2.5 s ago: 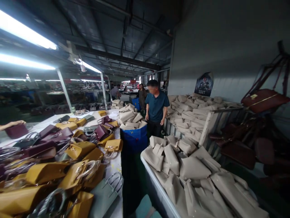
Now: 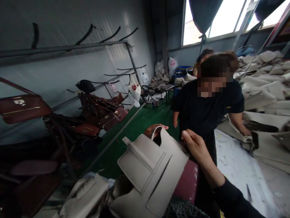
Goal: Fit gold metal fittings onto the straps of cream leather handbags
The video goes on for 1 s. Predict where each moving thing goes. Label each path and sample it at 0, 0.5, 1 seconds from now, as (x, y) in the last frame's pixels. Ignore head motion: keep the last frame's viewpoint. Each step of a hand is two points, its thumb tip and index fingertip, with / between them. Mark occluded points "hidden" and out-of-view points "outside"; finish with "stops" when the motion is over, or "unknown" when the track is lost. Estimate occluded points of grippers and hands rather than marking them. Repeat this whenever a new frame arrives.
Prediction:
cream leather handbag: (150, 176) (172, 152) (189, 159)
left hand: (164, 124)/(163, 129) (167, 120)/(166, 117) (186, 130)/(186, 128)
right hand: (182, 134)/(183, 142) (177, 157)/(182, 138) (220, 165)/(215, 163)

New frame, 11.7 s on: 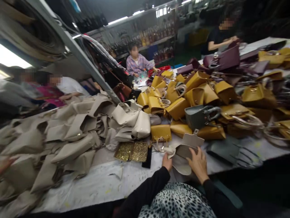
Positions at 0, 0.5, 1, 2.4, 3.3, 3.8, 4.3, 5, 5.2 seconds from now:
cream leather handbag: (182, 159) (190, 165) (182, 162) (175, 155) (182, 161) (181, 164) (182, 162) (181, 158) (181, 159)
cream fabric inner pouch: (155, 119) (155, 119) (155, 119) (156, 120) (204, 151) (205, 154) (206, 156) (217, 148) (204, 141)
left hand: (175, 155)/(172, 152) (167, 152)/(168, 151) (169, 168)/(166, 156) (169, 166)/(171, 158) (166, 154)/(169, 150) (168, 158)/(169, 152) (168, 158)/(168, 150) (166, 154)/(167, 148) (165, 154)/(165, 147)
right hand: (190, 156)/(191, 149) (202, 155)/(200, 153) (192, 157)/(189, 153) (157, 120)/(157, 121) (222, 153)/(222, 155) unknown

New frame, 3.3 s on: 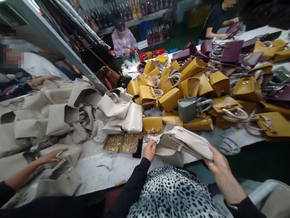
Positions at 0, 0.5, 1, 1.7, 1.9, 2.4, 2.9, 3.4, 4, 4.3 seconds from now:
cream leather handbag: (169, 151) (168, 154) (168, 152) (168, 148) (168, 149) (168, 153) (166, 152) (168, 150) (167, 146) (166, 145)
cream fabric inner pouch: (190, 142) (191, 144) (191, 146) (202, 140) (192, 135) (168, 141) (159, 146) (159, 151) (159, 155) (160, 155)
left hand: (154, 145)/(157, 141) (156, 149)/(157, 143) (156, 149)/(156, 141) (154, 145)/(155, 139) (153, 145)/(153, 139) (151, 146)/(150, 139) (147, 146)/(148, 141) (152, 151)/(152, 144) (154, 153)/(153, 146) (158, 151)/(158, 151)

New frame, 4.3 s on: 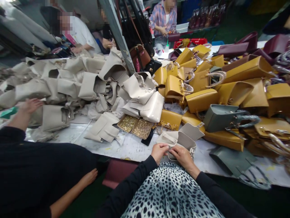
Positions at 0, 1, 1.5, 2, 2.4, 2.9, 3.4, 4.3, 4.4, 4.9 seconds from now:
small gold metal fitting: hidden hidden (129, 127) (141, 126) (173, 141) (174, 142) stops
right hand: (170, 150)/(171, 154) (128, 131)/(129, 129) (128, 129)/(129, 128) (140, 127)/(142, 127) (174, 141)/(174, 141) (175, 143)/(175, 144) stops

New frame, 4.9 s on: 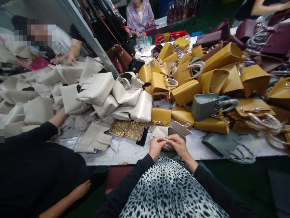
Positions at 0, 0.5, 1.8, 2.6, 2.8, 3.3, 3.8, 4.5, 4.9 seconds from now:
cream leather handbag: (171, 140) (170, 141) (171, 138) (172, 143) (169, 142) (164, 143) (178, 157) (182, 161) (182, 158)
cream fabric inner pouch: (168, 146) (168, 147) (168, 148) (168, 140) (168, 140) (161, 146) (171, 154) (173, 154) (174, 152)
left hand: (168, 142)/(167, 141) (160, 147)/(160, 142) (163, 136)/(164, 133) (157, 131)/(158, 131) (158, 131)/(160, 130) (158, 140)/(159, 138) (159, 142)/(159, 141) (164, 148)/(162, 146) (165, 145)/(162, 142)
right hand: (167, 141)/(167, 141) (173, 143)/(174, 145) (171, 146)/(171, 147) (164, 131)/(165, 134) (164, 131)/(165, 134) (162, 139)/(162, 141) (166, 147)/(164, 146) (170, 144)/(169, 144) (172, 142)/(170, 142)

